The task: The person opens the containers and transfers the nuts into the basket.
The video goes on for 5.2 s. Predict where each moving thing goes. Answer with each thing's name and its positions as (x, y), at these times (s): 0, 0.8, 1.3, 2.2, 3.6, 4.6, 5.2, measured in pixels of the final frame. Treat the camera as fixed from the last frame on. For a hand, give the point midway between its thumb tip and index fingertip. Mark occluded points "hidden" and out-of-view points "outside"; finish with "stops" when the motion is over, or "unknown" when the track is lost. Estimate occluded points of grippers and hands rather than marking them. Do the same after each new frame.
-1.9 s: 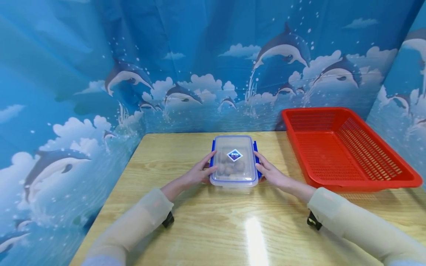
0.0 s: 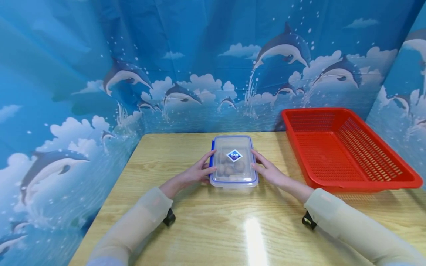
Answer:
clear plastic lid with blue rim: (234, 160) (234, 160) (234, 160) (234, 159) (234, 157) (234, 153) (230, 144)
left hand: (214, 159) (213, 159) (213, 159) (212, 159) (213, 159) (211, 156) (205, 148)
right hand: (251, 157) (251, 156) (252, 156) (253, 157) (254, 155) (254, 151) (250, 141)

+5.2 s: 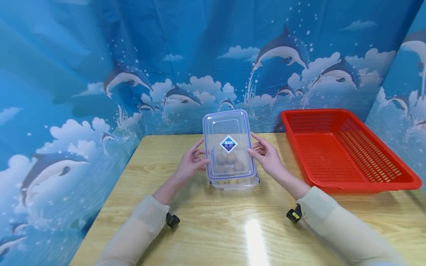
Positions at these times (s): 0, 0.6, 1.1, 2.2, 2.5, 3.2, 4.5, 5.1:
clear plastic lid with blue rim: (229, 145) (223, 136) (222, 133) (223, 141) (221, 143) (218, 145) (180, 157) (167, 165)
left hand: (205, 149) (200, 142) (199, 138) (197, 139) (194, 138) (194, 144) (159, 157) (147, 166)
right hand: (249, 142) (245, 137) (245, 135) (247, 134) (244, 137) (240, 142) (200, 154) (185, 161)

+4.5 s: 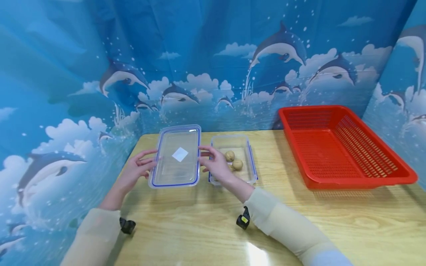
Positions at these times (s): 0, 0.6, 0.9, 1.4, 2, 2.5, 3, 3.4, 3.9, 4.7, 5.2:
clear plastic lid with blue rim: (177, 155) (164, 164) (162, 169) (164, 177) (163, 180) stops
left hand: (157, 156) (144, 165) (143, 169) (146, 178) (145, 182) (141, 174) (159, 159) (179, 147) (202, 146) (213, 154) (213, 154)
right hand: (198, 153) (183, 160) (181, 167) (183, 175) (182, 180) (177, 178) (201, 161) (227, 155) (233, 160) (230, 174) (230, 178)

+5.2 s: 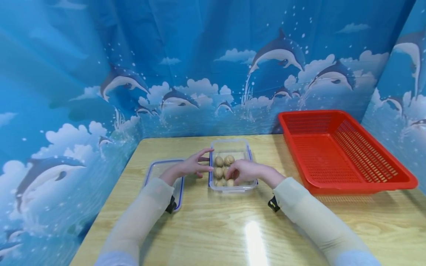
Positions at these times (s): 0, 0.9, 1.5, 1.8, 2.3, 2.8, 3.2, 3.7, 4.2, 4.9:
walnut: (230, 183) (230, 182) (238, 170) (249, 166) (279, 162) (306, 156) (322, 159) (322, 167) stops
right hand: (230, 183) (229, 184) (235, 173) (246, 169) (276, 165) (303, 160) (318, 162) (319, 169) (320, 172) (322, 159)

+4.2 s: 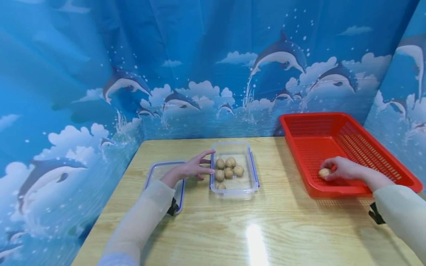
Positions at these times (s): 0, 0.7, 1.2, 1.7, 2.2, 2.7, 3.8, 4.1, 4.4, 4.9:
walnut: (221, 186) (221, 186) (221, 186) (221, 186) (221, 186) (221, 186) (220, 187) (221, 186) (225, 183) (238, 169)
right hand: (322, 175) (324, 162) (294, 153) (253, 163) (227, 176) (222, 185) (218, 189) (218, 189) (223, 184) (235, 170)

